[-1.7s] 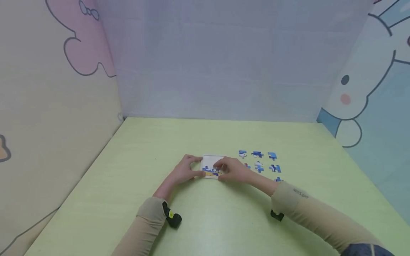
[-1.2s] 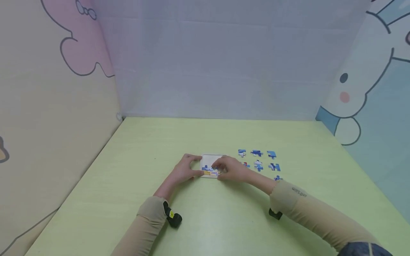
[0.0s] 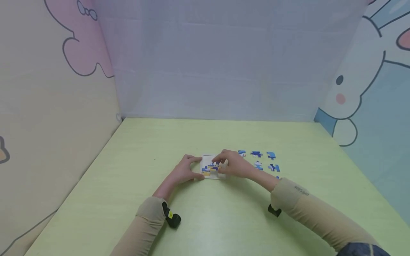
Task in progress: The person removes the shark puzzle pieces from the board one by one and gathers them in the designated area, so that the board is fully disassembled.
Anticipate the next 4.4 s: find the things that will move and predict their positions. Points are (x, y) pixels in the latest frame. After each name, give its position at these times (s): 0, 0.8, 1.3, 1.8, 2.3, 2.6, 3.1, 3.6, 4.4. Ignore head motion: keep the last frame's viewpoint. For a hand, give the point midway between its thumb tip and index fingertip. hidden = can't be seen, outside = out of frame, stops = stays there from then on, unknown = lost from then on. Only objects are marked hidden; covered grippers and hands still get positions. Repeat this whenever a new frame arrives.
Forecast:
blue, white and yellow puzzle piece: (213, 168) (232, 165) (250, 168) (258, 178) (262, 182) stops
right hand: (214, 167) (232, 165) (250, 169) (257, 178) (262, 183) (262, 183) (262, 184) (262, 183) (249, 173)

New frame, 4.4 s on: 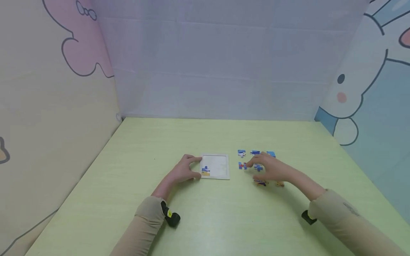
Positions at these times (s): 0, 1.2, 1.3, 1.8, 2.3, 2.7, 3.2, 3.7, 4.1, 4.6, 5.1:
yellow and blue corner puzzle piece: (206, 171) (206, 171) (206, 171) (206, 171) (208, 169) (213, 161) (225, 165) (235, 173) (242, 179) (244, 180) (245, 181)
right hand: (248, 172) (208, 170) (207, 171) (206, 172) (207, 167) (212, 160) (225, 164) (235, 172) (242, 179) (244, 181) (245, 181)

